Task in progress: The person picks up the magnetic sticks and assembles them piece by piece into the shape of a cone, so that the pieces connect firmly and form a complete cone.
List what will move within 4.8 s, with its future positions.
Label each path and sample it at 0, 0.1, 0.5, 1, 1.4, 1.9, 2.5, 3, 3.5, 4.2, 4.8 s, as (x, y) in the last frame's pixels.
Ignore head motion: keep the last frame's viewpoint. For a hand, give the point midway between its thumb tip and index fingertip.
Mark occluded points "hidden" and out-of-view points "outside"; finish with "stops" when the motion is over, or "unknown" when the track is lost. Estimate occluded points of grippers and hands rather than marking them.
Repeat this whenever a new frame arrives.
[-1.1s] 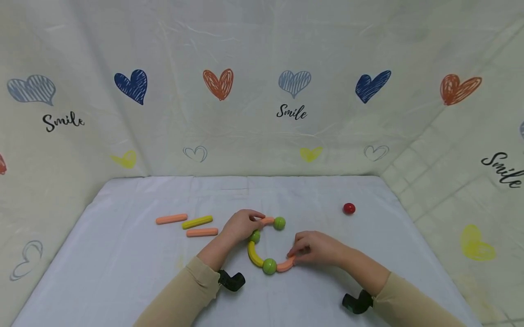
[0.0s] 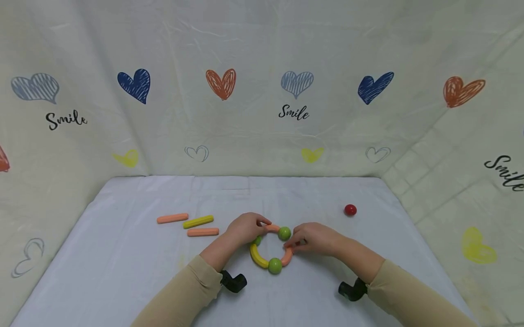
ring of curved magnetic sticks and green balls: (272, 248) (272, 248) (273, 248) (273, 248) (272, 249) (273, 246) (271, 241) (271, 240) (269, 236) stops
left hand: (277, 230) (277, 230) (277, 230) (277, 230) (276, 231) (270, 231) (266, 226) (266, 230) (263, 226) (258, 224) (226, 228)
right hand: (296, 253) (296, 252) (296, 249) (294, 238) (291, 236) (283, 228) (279, 221) (290, 230) (286, 226) stops

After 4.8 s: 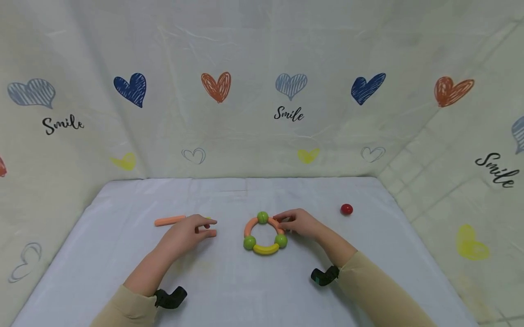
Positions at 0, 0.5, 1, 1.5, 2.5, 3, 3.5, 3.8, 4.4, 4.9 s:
straight pink magnetic stick: (202, 234) (203, 234) (205, 230) (215, 221) (260, 204) (264, 203) stops
left hand: (223, 230) (217, 233) (221, 228) (229, 220) (269, 201) (273, 199) (273, 199) (270, 200) (241, 211) (211, 220)

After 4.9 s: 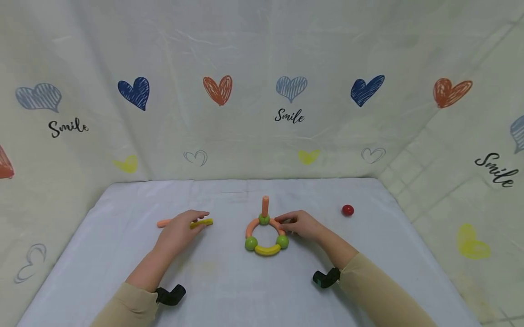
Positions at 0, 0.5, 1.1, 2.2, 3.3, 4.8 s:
straight yellow magnetic stick: (200, 223) (202, 223) (205, 223) (231, 226) (250, 228) (250, 230)
left hand: (213, 221) (212, 224) (214, 225) (241, 225) (259, 225) (253, 244)

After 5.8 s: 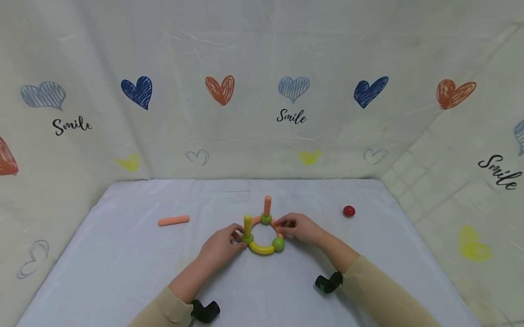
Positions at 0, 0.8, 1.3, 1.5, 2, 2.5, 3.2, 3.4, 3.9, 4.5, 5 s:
straight yellow magnetic stick: (248, 226) (245, 212) (246, 207) stops
straight pink magnetic stick: (174, 221) (174, 221) (174, 221) (174, 221) (174, 221) (174, 221) (179, 219) (179, 219) (180, 219) (188, 219) (210, 222)
left hand: (252, 240) (246, 225) (246, 218) (246, 217) (235, 216) (210, 219) (192, 220) (190, 219) (189, 221) (198, 219) (223, 222)
right hand: (283, 229) (279, 240) stops

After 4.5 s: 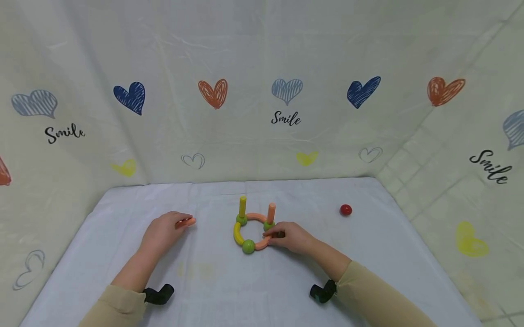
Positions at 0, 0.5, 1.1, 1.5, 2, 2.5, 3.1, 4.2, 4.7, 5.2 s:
straight pink magnetic stick: (185, 223) (207, 226) (238, 227) (248, 230) (250, 233) stops
left hand: (195, 223) (220, 225) (248, 226) (256, 226) (258, 230) (255, 223) (247, 229) stops
right hand: (273, 240) (272, 241) (272, 241) (272, 240) (272, 240) (272, 240) (272, 241) (278, 235) (302, 223) (339, 212)

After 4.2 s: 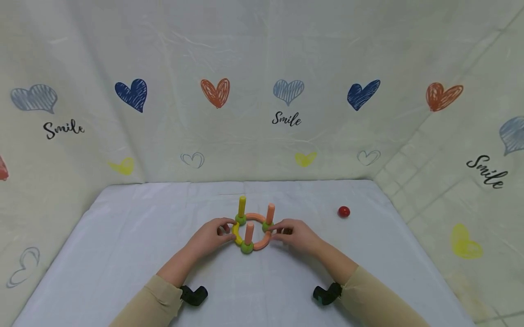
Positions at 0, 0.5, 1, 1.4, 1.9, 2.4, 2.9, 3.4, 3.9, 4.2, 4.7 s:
red magnetic ball: (344, 212) (344, 212) (344, 212) (344, 212) (344, 211) (347, 213) (351, 214) (339, 213) (316, 205) (298, 199) (275, 198)
right hand: (277, 235) (301, 224) (338, 213) (350, 209) (347, 211) (352, 213) (356, 215) (345, 214) (321, 205) (304, 200) (282, 198)

